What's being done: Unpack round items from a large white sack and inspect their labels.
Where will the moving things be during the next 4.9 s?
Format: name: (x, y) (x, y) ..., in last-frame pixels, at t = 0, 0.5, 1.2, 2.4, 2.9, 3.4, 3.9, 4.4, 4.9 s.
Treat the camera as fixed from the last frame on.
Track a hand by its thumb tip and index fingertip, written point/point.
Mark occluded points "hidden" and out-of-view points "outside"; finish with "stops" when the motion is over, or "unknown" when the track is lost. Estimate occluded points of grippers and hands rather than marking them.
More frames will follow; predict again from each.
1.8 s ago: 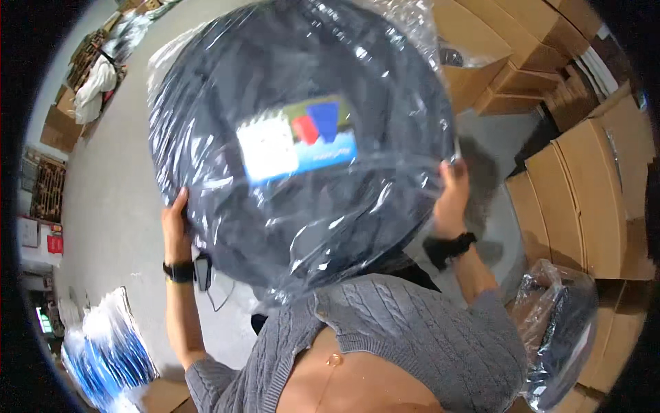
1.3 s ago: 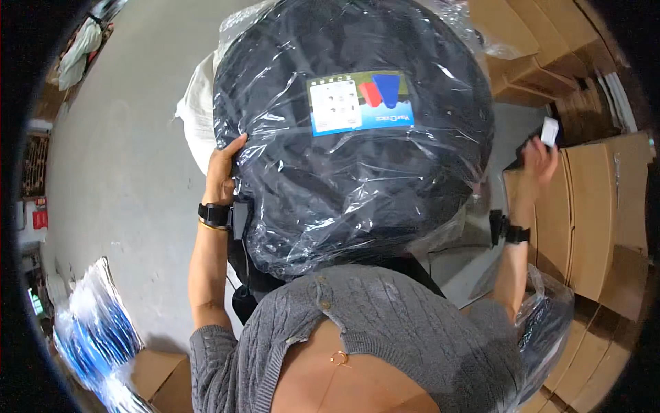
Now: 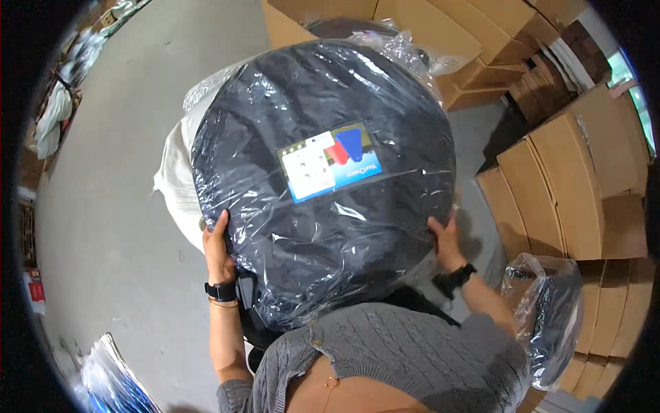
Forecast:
round black package in clear plastic: (325, 178) (324, 188) (335, 186) (379, 69) stops
round black package in clear plastic: hidden hidden hidden (234, 229) (253, 222) (252, 230) stops
sheet of warning stickers: hidden hidden hidden (265, 231) (328, 210) stops
left hand: (227, 214)/(228, 205) (216, 217)/(226, 215) (213, 218)/(222, 212) (267, 246)/(268, 232) (248, 234)/(246, 233) (237, 238)/(243, 236) (230, 231)/(231, 230) (232, 244)/(235, 242) (242, 247)/(233, 236)
right hand: (424, 224)/(440, 202) (462, 272)/(463, 269) (419, 255)/(413, 248) (282, 207)/(276, 206) (337, 197)/(340, 192) (293, 221)/(292, 219) (272, 233)/(276, 231) (258, 213)/(261, 220) (267, 209)/(267, 218)

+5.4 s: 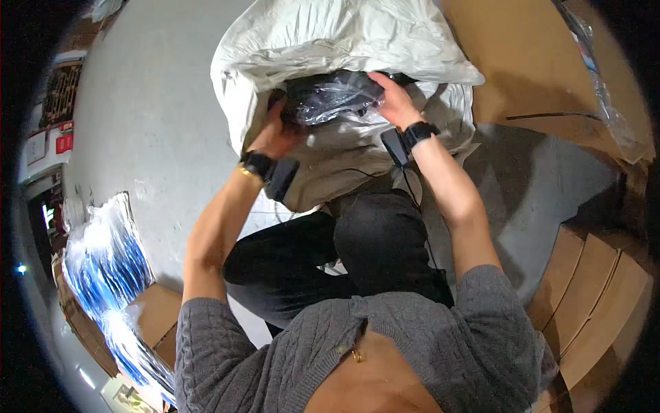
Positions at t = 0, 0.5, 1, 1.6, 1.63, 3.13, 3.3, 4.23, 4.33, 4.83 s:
round black package in clear plastic: (332, 98) (306, 28) (273, 57) hidden hidden (329, 370) (275, 376) (204, 274) (191, 254) (175, 285)
left hand: (292, 104)/(302, 104) (239, 57)/(219, 25) unknown
right hand: (373, 77)/(365, 75) outside (472, 119)/(457, 108) (522, 75)/(463, 27) (594, 67)/(529, 5) unknown

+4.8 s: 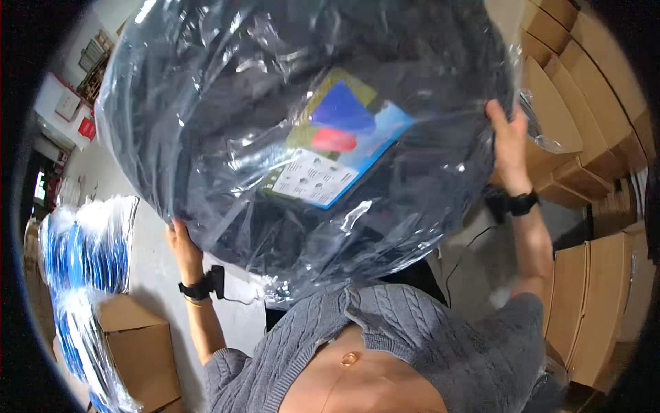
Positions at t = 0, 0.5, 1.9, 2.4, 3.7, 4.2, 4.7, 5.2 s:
round black package in clear plastic: (307, 129) (306, 102) (439, 167) (436, 163) (424, 165) (419, 155) stops
sheet of warning stickers: hidden hidden hidden (475, 226) (415, 144) (376, 189) (392, 180) (408, 199)
left hand: (172, 217)/(176, 204) (115, 164)/(112, 149) (345, 145)/(355, 151) (307, 174)/(299, 141) (341, 253)/(344, 242) (363, 184)/(368, 187) (372, 152)/(325, 110) (381, 166)/(381, 145)
right hand: (490, 102)/(489, 89) (511, 54)/(506, 35) (504, 225)/(497, 220) (414, 247)/(408, 243) (453, 192)/(442, 165) (404, 236)/(401, 203) (393, 160)/(381, 129) (399, 156)/(395, 143)

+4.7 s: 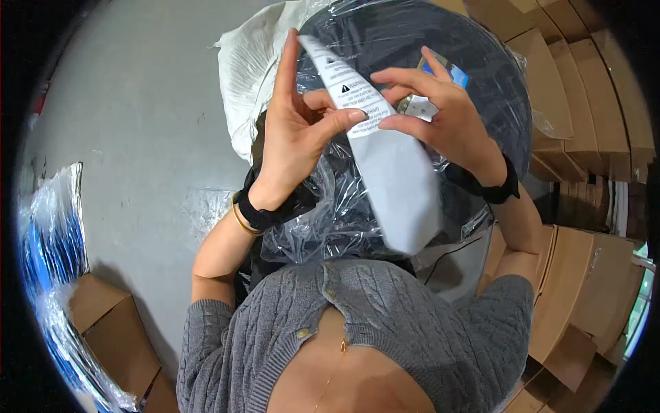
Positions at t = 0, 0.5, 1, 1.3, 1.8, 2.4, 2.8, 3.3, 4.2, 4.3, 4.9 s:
round black package in clear plastic: (412, 114) (412, 114) (412, 114) (412, 114) (417, 119) (433, 125) (500, 107) (511, 60) (497, 59) stops
sheet of warning stickers: (379, 150) (398, 176) (369, 148) (378, 176) (368, 175) (295, 93) (419, 42) (395, 39) (381, 138) stops
small white warning sticker: hidden (424, 116) (475, 79) (436, 66) (430, 71) (430, 71) (430, 71) hidden hidden hidden hidden
left hand: (359, 113)/(291, 43) (368, 132)/(371, 102) (338, 210)/(332, 151) (336, 208)/(341, 170) (315, 191)/(314, 165) (272, 71)/(282, 73) outside (403, 1)/(398, 3) (267, 104)/(263, 96) (269, 102)/(265, 93) (286, 102)/(280, 95)
right hand: (386, 127)/(377, 81) (396, 122)/(394, 103) (482, 80)/(478, 83) (443, 65)/(442, 68) (481, 105)/(498, 95) (470, 217)/(465, 206) (534, 188)/(523, 180) (548, 117)/(549, 114) (398, 143)/(396, 142) (397, 134)/(400, 133) (391, 149)/(399, 142)

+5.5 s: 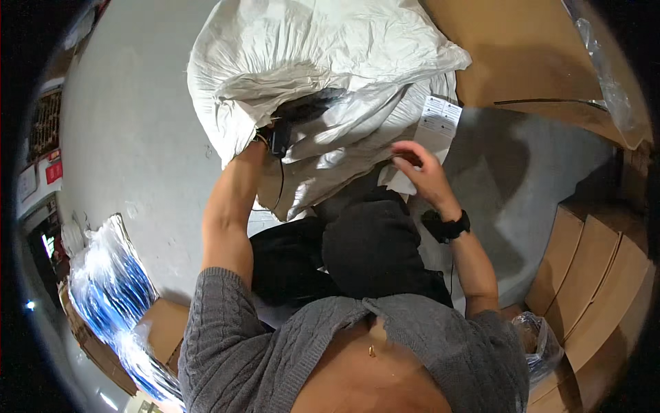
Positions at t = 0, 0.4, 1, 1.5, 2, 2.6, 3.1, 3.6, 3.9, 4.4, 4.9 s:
round black package in clear plastic: (307, 106) (313, 86) (323, 64) (471, 71) hidden hidden hidden outside (297, 340) (339, 367) (328, 259)
large white woven sack: (325, 67) (325, 67) (268, 42) (299, 24) stops
left hand: (284, 109)/(271, 98) (280, 73)/(277, 78) (220, 138)/(254, 132) (262, 149)/(313, 145) (128, 247)/(140, 192) unknown
right hand: (396, 163)/(396, 143) (355, 58)/(346, 59) (358, 16)/(351, 12) (445, 358)/(425, 329) unknown

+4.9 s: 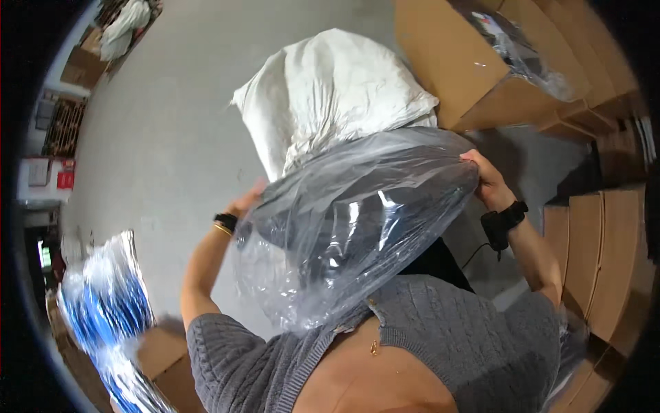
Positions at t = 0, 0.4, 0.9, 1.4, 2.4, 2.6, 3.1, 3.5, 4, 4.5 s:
round black package in clear plastic: (356, 212) (378, 167) (296, 62) (349, 74) (353, 180) (348, 174) (363, 171) (376, 158) stops
sheet of warning stickers: hidden hidden hidden hidden hidden hidden hidden hidden (491, 105) (389, 156)
left hand: (259, 186)/(267, 190) (251, 177)/(260, 174) (144, 222)/(156, 190) (109, 185)/(126, 170) (268, 199)/(276, 195) (267, 189)/(276, 182) (254, 292)/(254, 267) (233, 175)/(228, 173) (352, 159)/(344, 87) (357, 139)/(373, 111)
right hand: (466, 154)/(460, 154) (521, 96)/(508, 87) (550, 70)/(539, 53) (577, 75)/(549, 53) (456, 147)/(446, 144) (431, 130)/(422, 125) (480, 233)/(476, 234) (424, 174)/(424, 176) (516, 129)/(512, 120) (436, 145)/(426, 86)

